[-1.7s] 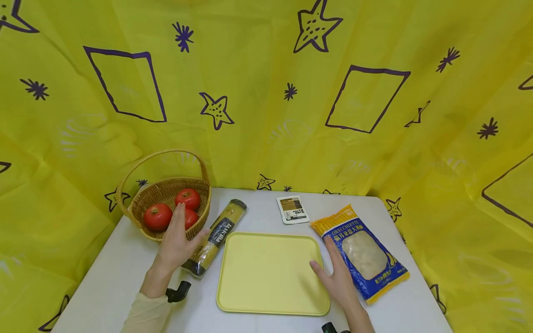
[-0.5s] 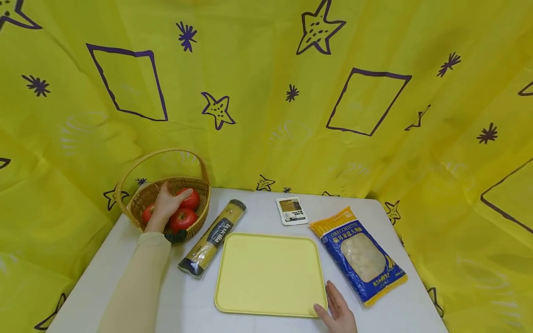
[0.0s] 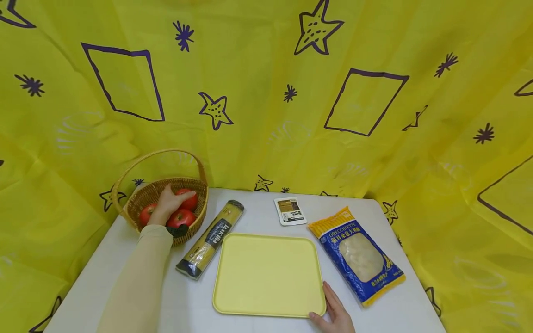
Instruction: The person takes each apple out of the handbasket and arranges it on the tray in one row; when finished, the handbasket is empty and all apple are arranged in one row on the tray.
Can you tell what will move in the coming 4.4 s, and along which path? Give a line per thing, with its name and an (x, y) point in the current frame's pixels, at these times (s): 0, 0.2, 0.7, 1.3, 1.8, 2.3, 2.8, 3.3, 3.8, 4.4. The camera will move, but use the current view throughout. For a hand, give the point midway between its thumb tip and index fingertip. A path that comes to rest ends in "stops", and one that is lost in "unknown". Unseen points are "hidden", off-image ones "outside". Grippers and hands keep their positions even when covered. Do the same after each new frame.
red apple: (187, 200) (187, 200) (186, 199) (184, 195) (192, 194) (229, 207) (273, 237) (297, 257) (303, 263) (303, 264)
left hand: (184, 187) (185, 189) (189, 198) (190, 193) (195, 188) (235, 203) (281, 234) (305, 255) (312, 262) (310, 260)

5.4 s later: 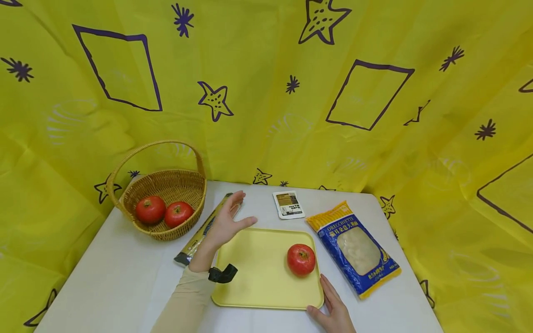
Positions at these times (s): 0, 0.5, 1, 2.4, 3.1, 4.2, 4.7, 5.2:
red apple: (178, 215) (178, 215) (178, 215) (181, 212) (180, 211) (228, 209) (264, 244) (272, 256)
left hand: (252, 205) (201, 188) (185, 190) (186, 206) (185, 207) (236, 206) (272, 241) (281, 255)

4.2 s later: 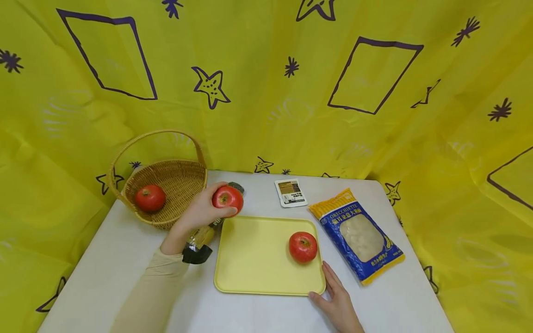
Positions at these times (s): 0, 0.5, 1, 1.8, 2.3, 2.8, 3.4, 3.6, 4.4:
red apple: (227, 200) (265, 234) (273, 246) stops
left hand: (235, 197) (273, 231) (282, 245) (283, 245) (275, 235) (209, 191) (156, 169) (155, 170) (160, 189)

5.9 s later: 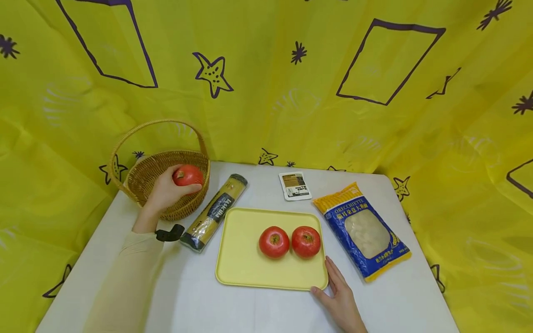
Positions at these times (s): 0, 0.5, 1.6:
red apple: (188, 179) (228, 211) hidden
left hand: (194, 176) (237, 208) unknown

